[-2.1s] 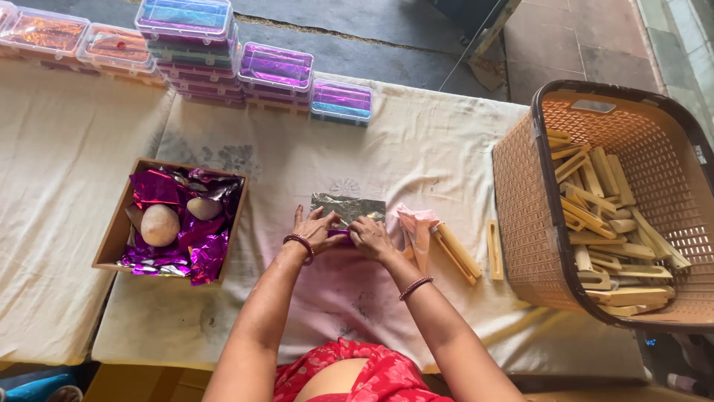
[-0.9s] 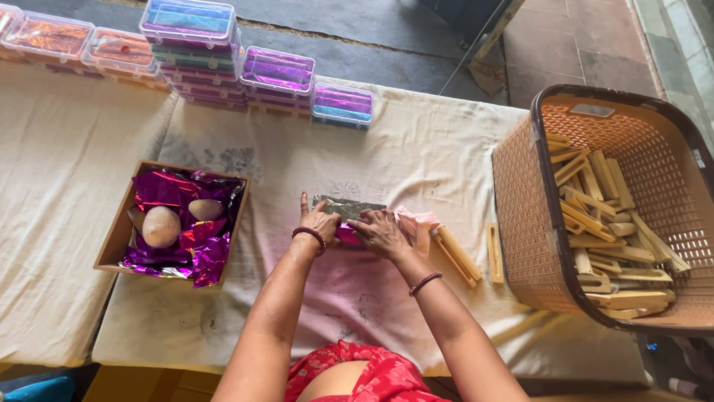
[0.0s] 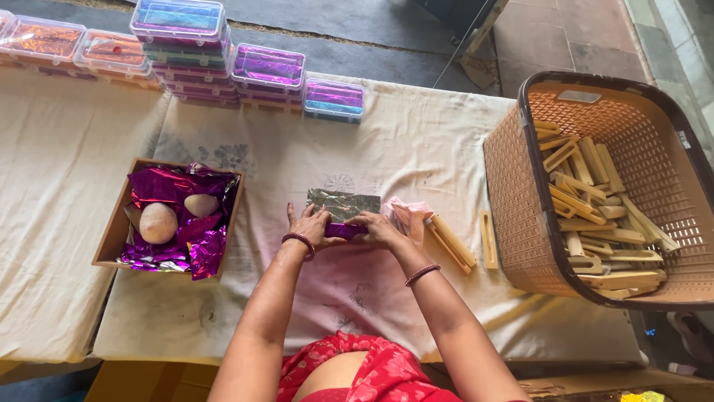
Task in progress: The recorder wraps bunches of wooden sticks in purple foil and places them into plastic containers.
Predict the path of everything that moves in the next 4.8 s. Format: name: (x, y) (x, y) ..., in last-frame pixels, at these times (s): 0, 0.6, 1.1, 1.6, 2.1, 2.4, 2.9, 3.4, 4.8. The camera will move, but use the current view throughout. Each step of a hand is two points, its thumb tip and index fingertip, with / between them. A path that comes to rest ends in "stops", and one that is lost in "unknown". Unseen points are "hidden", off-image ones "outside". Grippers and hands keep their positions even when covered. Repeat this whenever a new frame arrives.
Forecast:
left hand: (345, 243)/(328, 220) (336, 243)/(328, 224) (335, 248)/(336, 213) (328, 225)/(333, 215) (330, 220)/(334, 216) (327, 222)/(330, 219) (343, 234)/(338, 218) (332, 223)/(331, 214) (327, 227)/(337, 216)
right hand: (355, 241)/(345, 222) (358, 240)/(355, 225) (357, 239)/(354, 226) (359, 228)/(353, 219) (355, 235)/(351, 218) (354, 238)/(350, 219) (356, 209)/(360, 195) (365, 218)/(365, 214) (360, 223)/(360, 220)

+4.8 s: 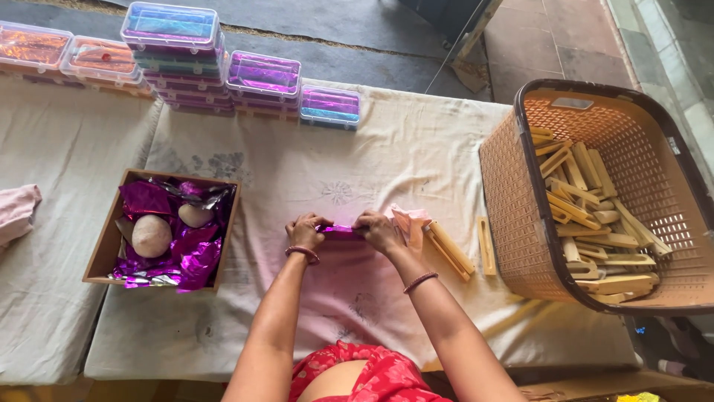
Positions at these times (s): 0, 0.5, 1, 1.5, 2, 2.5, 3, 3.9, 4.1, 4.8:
purple foil-wrapped bundle: (339, 232) (341, 233) (341, 242) (350, 241) (353, 242) stops
left hand: (321, 235)/(331, 224) (326, 236)/(330, 228) (325, 234)/(328, 233) (341, 235)/(343, 235) (339, 237)/(347, 234) stops
right hand: (354, 230)/(354, 227) (365, 237)/(353, 228) (361, 241)/(359, 234) (361, 240)/(362, 234) (478, 251)/(497, 250) outside outside outside outside (706, 354)/outside

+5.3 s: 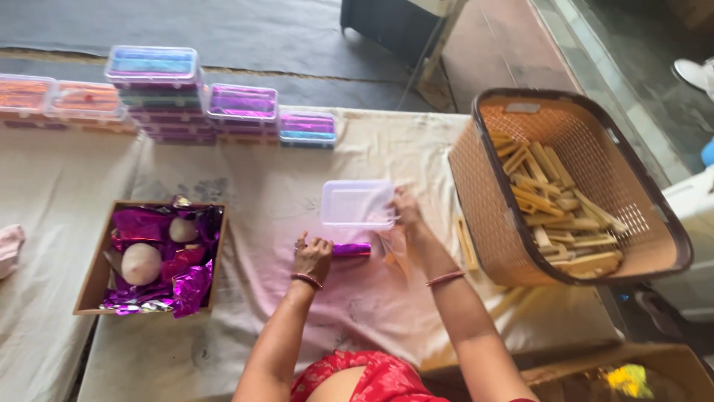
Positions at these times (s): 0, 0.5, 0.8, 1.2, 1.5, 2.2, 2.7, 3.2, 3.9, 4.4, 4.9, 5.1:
purple foil-wrapped bundle: (340, 250) (338, 247) (336, 248) (337, 249) (337, 248) (338, 222) (332, 207) (318, 213) (325, 217) (324, 214) (339, 170) (339, 170)
clear plastic container: (358, 204) (336, 214) (334, 209) (328, 207) (326, 206) (338, 205) (335, 206) (328, 219) (333, 219) (331, 219) (328, 224) (333, 203)
left hand: (327, 246)/(330, 241) (327, 246)/(330, 239) (328, 246)/(330, 238) (329, 248)/(330, 238) (327, 249)/(330, 237) (329, 219)/(331, 211) (336, 224)/(335, 201) (325, 244)/(318, 244) (327, 244)/(309, 221) (326, 244)/(313, 228) (312, 256)/(298, 247) (306, 260)/(293, 250)
right hand: (393, 198)/(391, 190) (350, 237)/(352, 222) (353, 231)/(351, 216) (353, 221)/(351, 217) (364, 196)/(363, 194) (364, 198)/(367, 197) (346, 218)/(347, 204) (331, 219)/(331, 207) (340, 217)/(332, 210) (331, 220)/(332, 206) (325, 248)/(324, 229) (332, 222)/(328, 216)

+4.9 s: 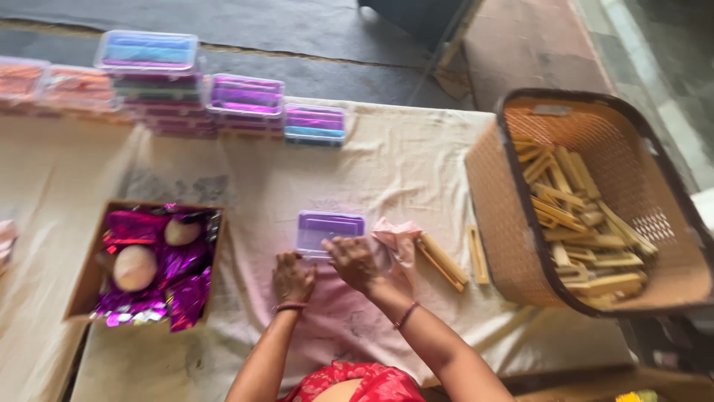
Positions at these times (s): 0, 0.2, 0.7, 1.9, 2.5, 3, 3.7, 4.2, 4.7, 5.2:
clear plastic container: (331, 234) (338, 210) (347, 183) stops
pink cloth: (397, 238) (397, 238) (407, 233) (329, 247) (379, 249) (346, 258) (352, 254) (337, 257) (334, 256) (338, 260)
bunch of slotted wooden sticks: (442, 260) (442, 260) (453, 266) (360, 254) (344, 255) (331, 262) (335, 258) (333, 254) (347, 258) (346, 256)
left hand: (313, 265)/(299, 254) (308, 267)/(294, 257) (306, 262)/(298, 249) (327, 265)/(326, 257) (325, 271)/(319, 258) (324, 269)/(320, 260) (330, 272)/(328, 259) (329, 264)/(326, 252) stops
right hand: (327, 260)/(327, 241) (335, 230)/(332, 223) (414, 250)/(427, 231) (339, 257)/(328, 245) (385, 242)/(385, 234) (351, 257)/(348, 250) (365, 256)/(357, 239) (359, 284)/(351, 245) (345, 262)/(334, 251) (361, 260)/(359, 250)

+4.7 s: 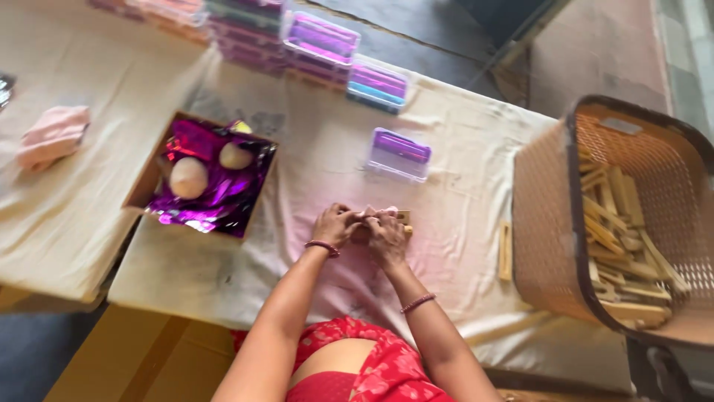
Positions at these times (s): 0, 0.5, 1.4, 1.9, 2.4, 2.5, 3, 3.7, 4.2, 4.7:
pink cloth: (378, 214) (375, 221) (369, 221) (432, 235) (414, 221) (398, 215) (409, 219) (406, 217) (382, 218) (419, 199)
bunch of slotted wooden sticks: (379, 224) (378, 222) (379, 225) (392, 237) (384, 218) (378, 218) (384, 220) (381, 225) (378, 209) (396, 206)
left hand: (360, 226)/(359, 217) (358, 227)/(356, 219) (348, 234)/(350, 223) (371, 242)/(367, 237) (364, 218)/(360, 210) (367, 226)/(364, 216) (363, 229)/(367, 217) (353, 230)/(363, 212) (375, 219)/(374, 206) (387, 219)/(390, 212)
right hand: (375, 228)/(367, 215) (390, 231)/(391, 221) (366, 242)/(364, 222) (427, 241)/(433, 226) (422, 219)/(424, 208) (405, 220)/(405, 199) (399, 238)/(400, 204) (394, 233)/(401, 208) (381, 232)/(386, 215) (411, 204)/(424, 193)

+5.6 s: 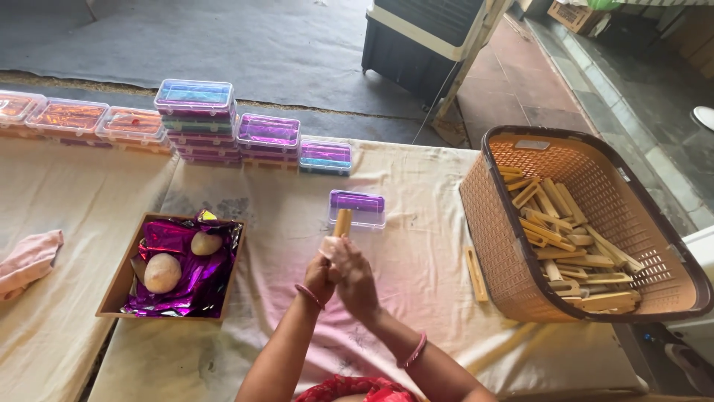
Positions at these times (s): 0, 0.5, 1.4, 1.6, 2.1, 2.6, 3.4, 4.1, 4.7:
pink cloth: (335, 250) (379, 227) (334, 265) (332, 266) (335, 259) (323, 265) (347, 263) (344, 261) (340, 249)
bunch of slotted wooden sticks: (341, 229) (356, 254) (352, 266) (356, 270) (355, 263) (352, 266) (337, 272) (337, 263) (328, 277)
left hand: (327, 243)/(340, 236) (347, 252)/(359, 253) (324, 263)/(334, 265) (320, 264)/(334, 271) (317, 257)/(333, 270) (320, 259)/(334, 271) (326, 263)/(334, 268) (330, 267)/(333, 264) (324, 265)/(331, 267)
right hand: (344, 256)/(340, 250) (388, 215)/(381, 221) (346, 283)/(335, 273) (331, 296)/(325, 281) (347, 288)/(336, 269) (329, 273)/(330, 267) (348, 257)/(350, 256) (344, 266)/(345, 253) (321, 280)/(326, 251)

